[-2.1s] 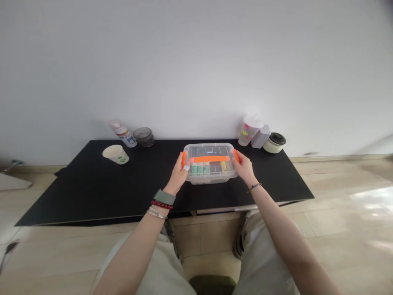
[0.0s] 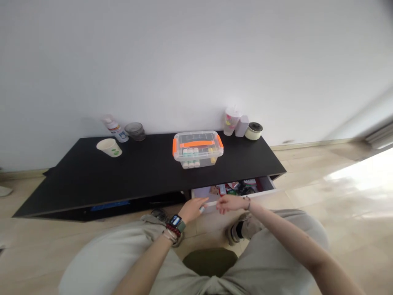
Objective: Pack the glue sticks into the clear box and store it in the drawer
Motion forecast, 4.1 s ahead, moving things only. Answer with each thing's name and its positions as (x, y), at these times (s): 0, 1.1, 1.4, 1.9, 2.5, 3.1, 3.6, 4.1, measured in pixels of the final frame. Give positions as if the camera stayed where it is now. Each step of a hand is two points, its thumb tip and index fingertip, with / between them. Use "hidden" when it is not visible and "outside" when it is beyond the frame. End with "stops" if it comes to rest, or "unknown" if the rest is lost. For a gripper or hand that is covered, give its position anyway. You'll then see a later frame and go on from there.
clear plastic box with orange handle and latches: (198, 149) (218, 167) (224, 172) (236, 203) (219, 213) (219, 214) (217, 205) (217, 205)
white drawer: (233, 193) (234, 207) (238, 208) (239, 214) (239, 210) (239, 210) (237, 204) (231, 193)
left hand: (206, 206)/(209, 200) (211, 239)/(214, 236) (211, 239)/(215, 236) (212, 245)/(216, 241) (212, 246)/(215, 240) (213, 250)/(216, 241) (207, 228)/(212, 211) (203, 205)/(205, 185)

